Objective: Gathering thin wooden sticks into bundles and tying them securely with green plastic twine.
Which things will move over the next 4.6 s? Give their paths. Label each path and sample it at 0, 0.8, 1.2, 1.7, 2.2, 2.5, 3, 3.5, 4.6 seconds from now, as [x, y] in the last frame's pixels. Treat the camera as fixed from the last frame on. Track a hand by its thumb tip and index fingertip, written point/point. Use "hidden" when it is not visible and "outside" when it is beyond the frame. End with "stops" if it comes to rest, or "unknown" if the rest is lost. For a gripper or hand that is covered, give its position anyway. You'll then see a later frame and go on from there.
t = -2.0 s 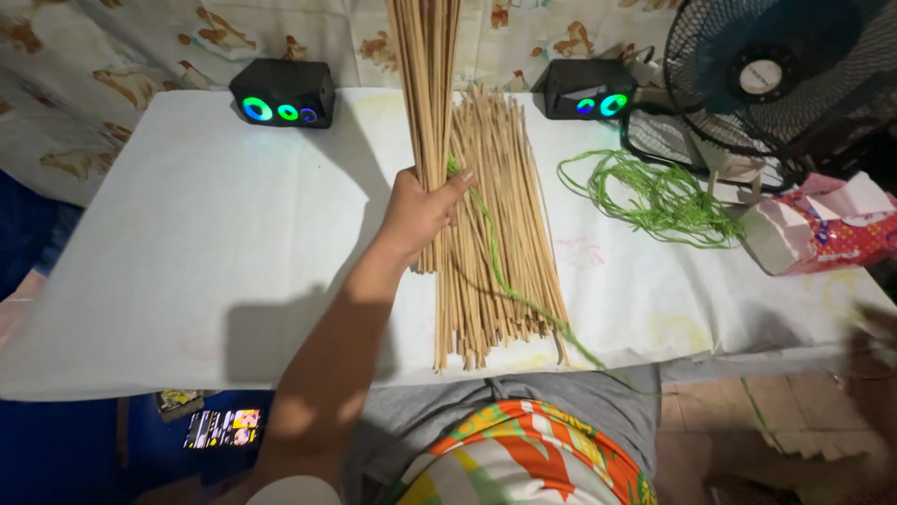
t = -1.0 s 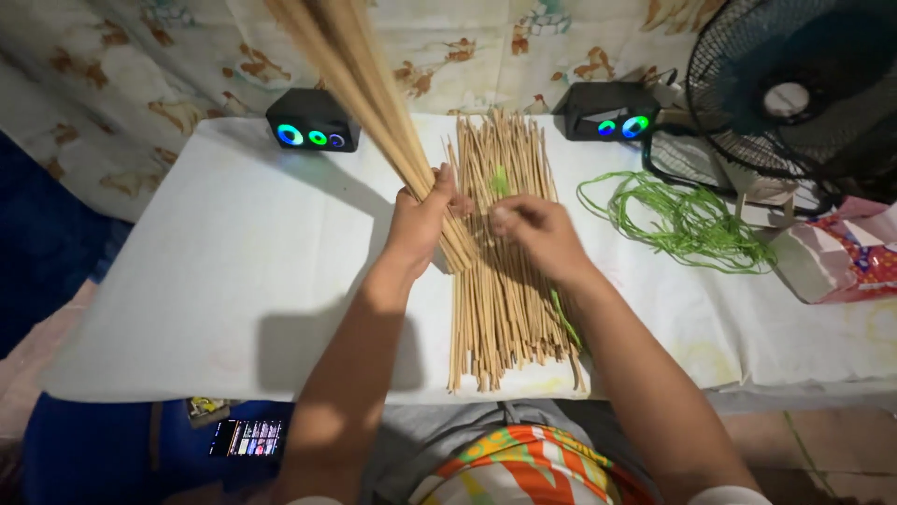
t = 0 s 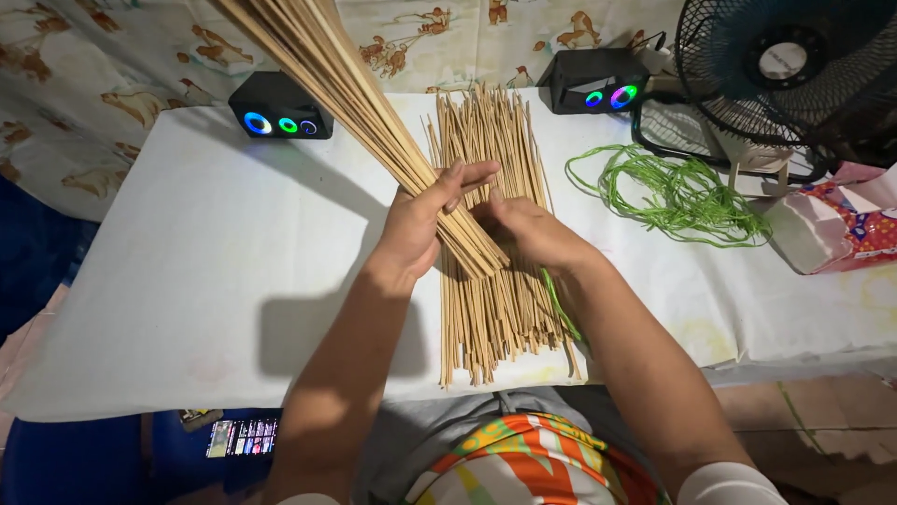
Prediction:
bundle of thin wooden sticks: [367, 115] [366, 90] [421, 79] [396, 78] [427, 76] [377, 97] [388, 111] [398, 126] [378, 273]
short length of green plastic twine: [552, 292] [551, 291] [551, 289] [550, 287] [549, 286] [551, 295] [555, 338] [572, 359] [580, 339]
left hand: [454, 164]/[456, 209] [410, 150]/[405, 167] [429, 157]/[422, 171] [423, 158]/[419, 161] [443, 161]/[441, 169] [450, 154]/[460, 181] [513, 186]/[528, 174] [532, 221]/[494, 197] [511, 310]/[506, 284]
right hand: [488, 194]/[462, 232] [495, 181]/[482, 190] [491, 184]/[482, 194] [483, 190]/[477, 200] [482, 195]/[478, 198] [478, 215]/[482, 208] [486, 273]/[493, 242] [521, 269]/[538, 239] [704, 198]/[574, 194]

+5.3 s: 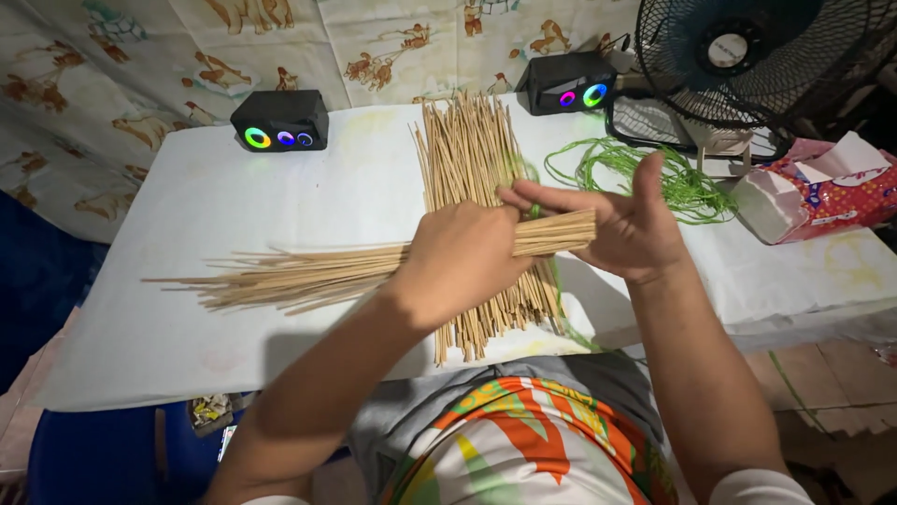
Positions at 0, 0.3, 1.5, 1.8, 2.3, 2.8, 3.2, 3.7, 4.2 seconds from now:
bundle of thin wooden sticks: [385, 264] [394, 262] [382, 276] [365, 262] [350, 236] [370, 218] [380, 222] [351, 187] [349, 141]
short length of green plastic twine: [556, 288] [559, 280] [535, 231] [550, 235] [501, 195] [545, 260] [544, 266] [560, 215] [567, 237]
left hand: [527, 264]/[505, 246] [531, 258]/[507, 232] [555, 277]/[500, 272] [545, 264]/[516, 253] [496, 201]/[490, 191] [507, 204]/[493, 213] [525, 208]/[510, 228] [503, 166]/[510, 165] [529, 196]/[517, 202]
right hand: [661, 163]/[521, 186] [669, 160]/[524, 173] [551, 217]/[539, 204] [594, 258]/[571, 243] [557, 248]/[541, 239] [581, 227]/[583, 230] [543, 217]/[545, 218] [510, 286]/[512, 282] [634, 189]/[617, 175]

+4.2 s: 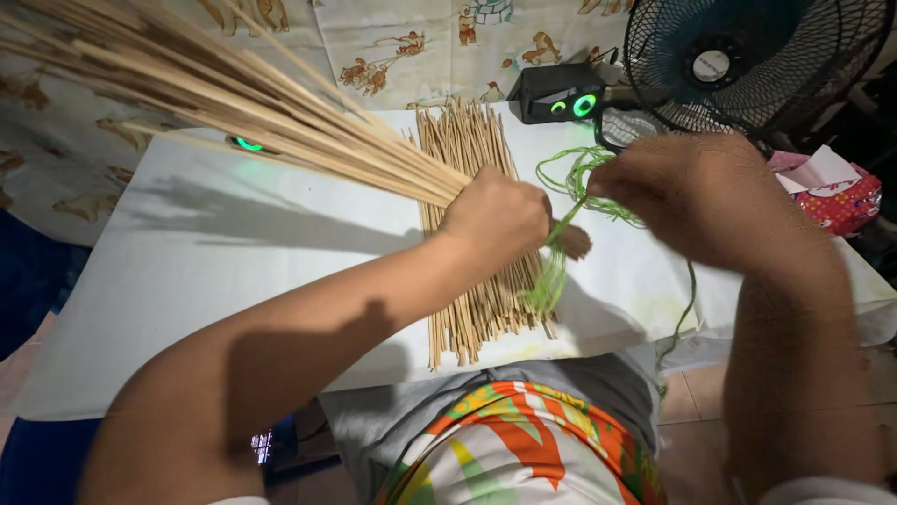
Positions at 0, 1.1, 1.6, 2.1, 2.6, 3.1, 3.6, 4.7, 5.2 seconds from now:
bundle of thin wooden sticks: [343, 147] [390, 231] [407, 231] [396, 237] [395, 257] [363, 258] [375, 275] [442, 318] [430, 330]
short length of green plastic twine: [558, 245] [523, 262] [546, 268] [537, 274] [534, 273] [512, 246] [517, 268] [486, 199] [461, 195]
left hand: [520, 204]/[509, 210] [496, 200]/[503, 209] [525, 217]/[516, 233] [507, 236]/[501, 250] [500, 252]/[504, 254] [497, 243]/[492, 256] [494, 270]/[494, 284] [512, 180]/[515, 181] [466, 172]/[465, 193]
right hand: [622, 200]/[606, 186] [533, 310]/[527, 323] [558, 240]/[549, 244] [552, 254]/[553, 268] [547, 293]/[538, 292] [541, 314]/[539, 315] [537, 272]/[534, 275] [523, 179]/[526, 206] [495, 176]/[485, 190]

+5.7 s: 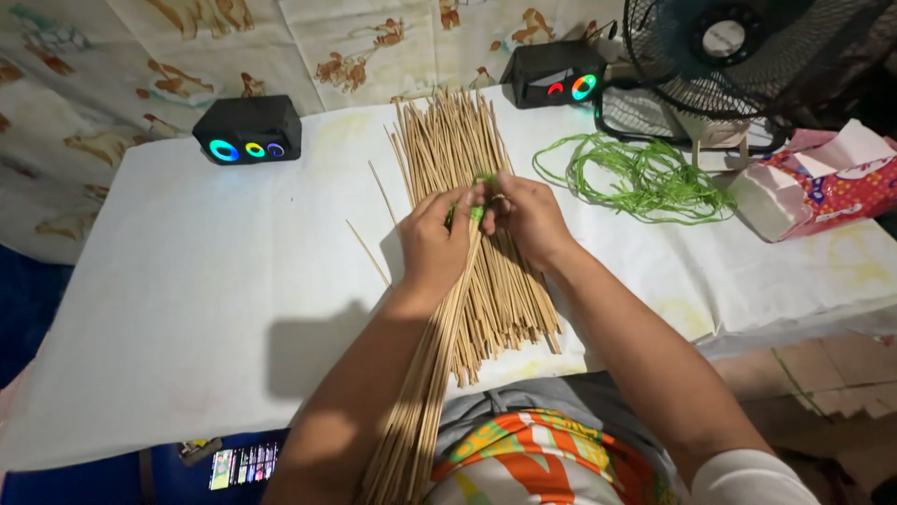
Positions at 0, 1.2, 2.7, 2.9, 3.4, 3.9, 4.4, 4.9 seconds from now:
bundle of thin wooden sticks: [435, 348] [433, 359] [438, 368] [439, 369] [436, 368] [434, 362] stops
left hand: [466, 195]/[471, 191] [464, 205]/[468, 209] [494, 224]/[492, 212] [490, 218]/[493, 203] [479, 212]/[483, 208] [472, 208]/[485, 218] [469, 204]/[479, 212] [466, 206]/[479, 211]
right hand: [502, 171]/[480, 190] [473, 222]/[477, 224] [505, 176]/[499, 199] [502, 179]/[501, 203] [498, 212]/[490, 175] [497, 215]/[479, 209] [479, 222]/[479, 209] [503, 206]/[497, 180]

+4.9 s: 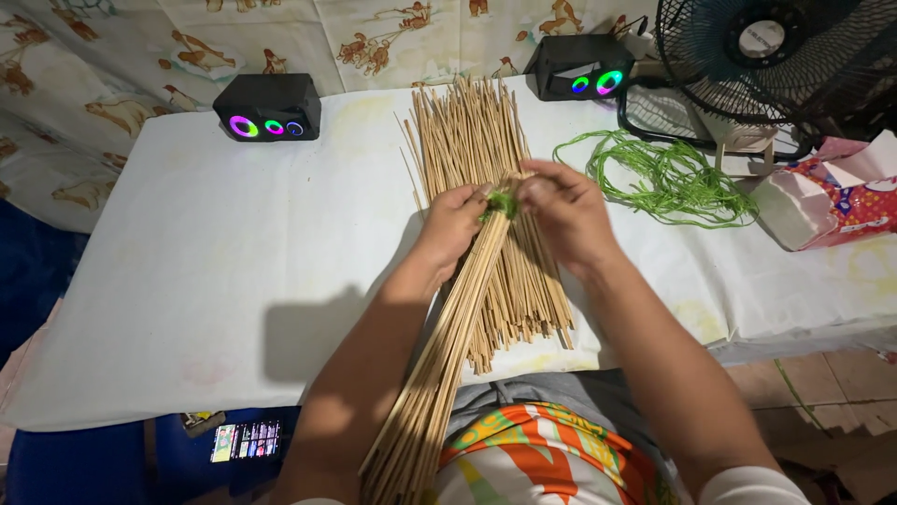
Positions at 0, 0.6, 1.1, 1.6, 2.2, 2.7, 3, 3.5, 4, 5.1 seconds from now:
bundle of thin wooden sticks: [446, 344] [448, 348] [443, 344] [439, 345] [464, 222] [305, 142] [269, 150] [284, 165] [287, 164] [278, 163]
short length of green plastic twine: [500, 205] [509, 209] [492, 205] [476, 203] [617, 148] [464, 227] [437, 227] [528, 236] hidden hidden
left hand: [488, 191]/[501, 197] [496, 208]/[507, 200] [473, 186]/[467, 160] [455, 178]/[446, 162] [461, 217]/[466, 168] [399, 157]/[384, 146] [341, 138]/[332, 130] [403, 163]/[383, 147] [411, 170]/[391, 147] [442, 192]/[442, 183]
right hand: [527, 193]/[522, 166] [499, 207]/[500, 196] [511, 199]/[517, 206] [510, 224]/[489, 205] [605, 163]/[610, 144] [558, 183]/[527, 143] [620, 143]/[569, 122] [644, 162]/[556, 133] [714, 168]/[617, 134] [696, 195]/[599, 156]

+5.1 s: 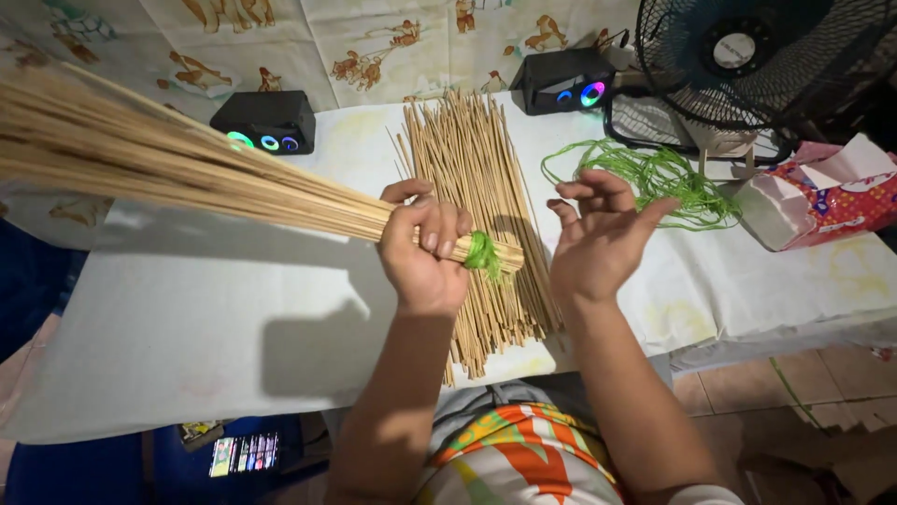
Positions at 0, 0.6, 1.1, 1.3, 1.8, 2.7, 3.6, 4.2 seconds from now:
bundle of thin wooden sticks: [273, 185] [312, 159] [298, 159] [245, 183] [214, 223] [264, 215] stops
short length of green plastic twine: hidden [501, 287] [403, 305] [337, 334] [259, 291] [309, 280] stops
left hand: [432, 209]/[431, 200] [471, 220]/[470, 201] [367, 178]/[372, 150] [328, 199]/[325, 192] [258, 229]/[215, 227] [400, 243]/[382, 205] [491, 239]/[489, 218] [490, 237]/[489, 228]
right hand: [672, 209]/[581, 173] [611, 199]/[530, 191] [480, 299]/[458, 272] [486, 270]/[479, 240] [507, 240]/[501, 225] [534, 210]/[539, 195] [501, 232]/[511, 202] [507, 233]/[515, 200]

